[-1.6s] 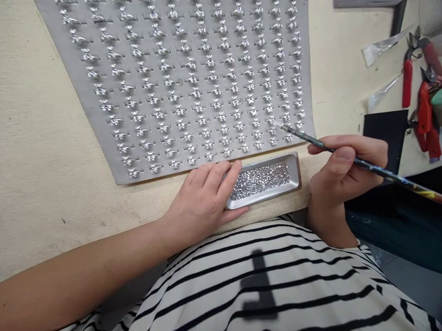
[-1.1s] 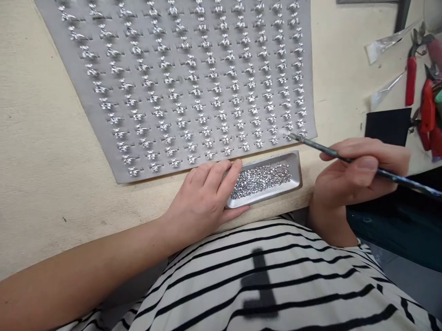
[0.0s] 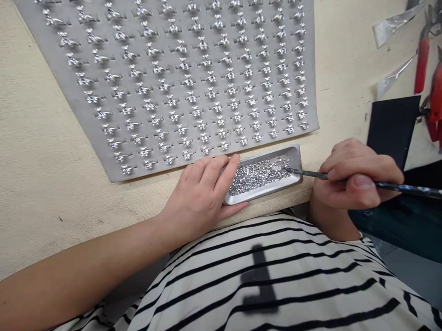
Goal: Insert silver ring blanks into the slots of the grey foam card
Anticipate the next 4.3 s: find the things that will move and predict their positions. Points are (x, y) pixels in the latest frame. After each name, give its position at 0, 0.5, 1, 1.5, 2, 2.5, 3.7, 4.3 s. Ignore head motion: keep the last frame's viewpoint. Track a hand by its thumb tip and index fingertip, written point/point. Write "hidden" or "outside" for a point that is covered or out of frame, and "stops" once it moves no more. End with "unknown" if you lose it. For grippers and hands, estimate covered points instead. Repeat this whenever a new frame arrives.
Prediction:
dark patterned rhinestone picker pencil: (366, 183) (384, 141) (377, 136) (378, 135) (376, 135) (376, 135) hidden (405, 135)
right hand: (356, 173)/(326, 181) (384, 126)/(353, 118) (371, 119)/(342, 115) stops

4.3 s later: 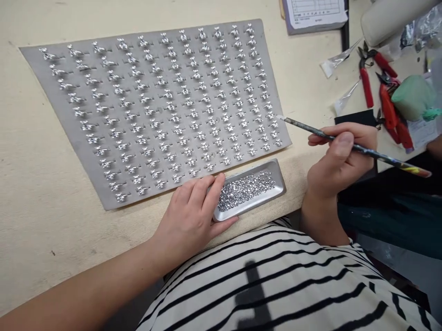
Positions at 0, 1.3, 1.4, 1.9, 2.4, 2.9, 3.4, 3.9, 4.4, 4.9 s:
dark patterned rhinestone picker pencil: (354, 146) (339, 148) (340, 148) (343, 150) (347, 172) (334, 195) (331, 180) (328, 164) (315, 151) (314, 152)
right hand: (350, 133)/(323, 132) (330, 135)/(309, 132) (332, 135)/(311, 132) (334, 137)/(314, 133) (348, 163)/(323, 162) (313, 187)/(303, 193) unknown

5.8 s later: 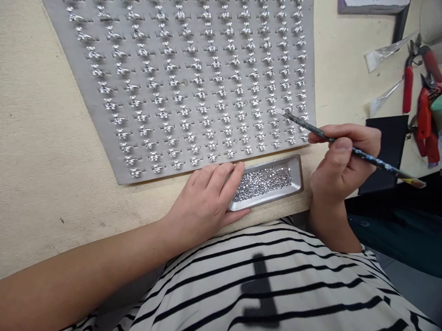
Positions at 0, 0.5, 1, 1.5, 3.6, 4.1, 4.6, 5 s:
dark patterned rhinestone picker pencil: (353, 150) (354, 160) (345, 154) (345, 156) hidden hidden hidden (344, 157)
right hand: (345, 140)/(325, 128) (348, 152)/(329, 139) (335, 144)/(319, 134) (330, 145)/(317, 136) unknown

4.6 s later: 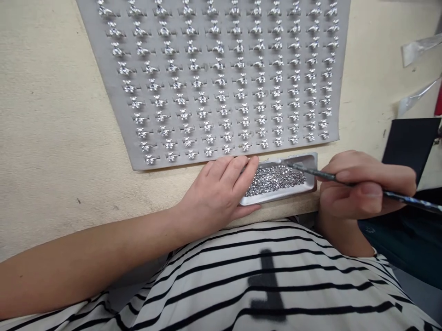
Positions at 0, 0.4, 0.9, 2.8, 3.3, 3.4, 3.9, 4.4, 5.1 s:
dark patterned rhinestone picker pencil: hidden (373, 157) (362, 156) (358, 203) (352, 198) (350, 198) (364, 169) (349, 144) (346, 142)

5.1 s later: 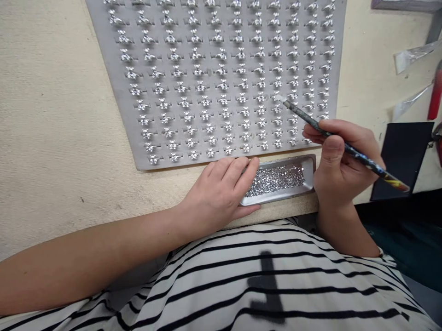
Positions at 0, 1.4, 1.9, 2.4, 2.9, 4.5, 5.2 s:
dark patterned rhinestone picker pencil: (342, 144) (334, 146) (336, 146) (333, 144) (336, 147) (324, 148) (322, 144)
right hand: (328, 139)/(326, 122) (324, 141)/(319, 124) (325, 142)/(321, 124) (322, 142)/(318, 123) (324, 143)/(321, 124) (313, 152)/(313, 125) (310, 148)/(308, 123)

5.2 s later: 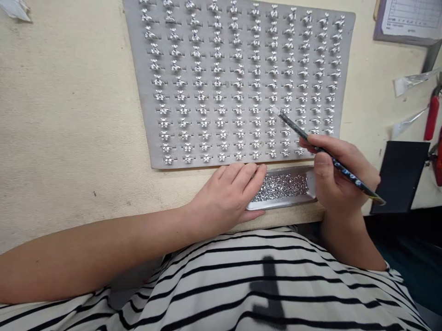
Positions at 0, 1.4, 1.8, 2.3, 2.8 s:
dark patterned rhinestone picker pencil: (328, 156) (334, 157) (332, 157) (370, 171) hidden
right hand: (316, 159)/(316, 136) (320, 156)/(320, 135) (321, 156)/(319, 137) (379, 168)/(363, 149) unknown

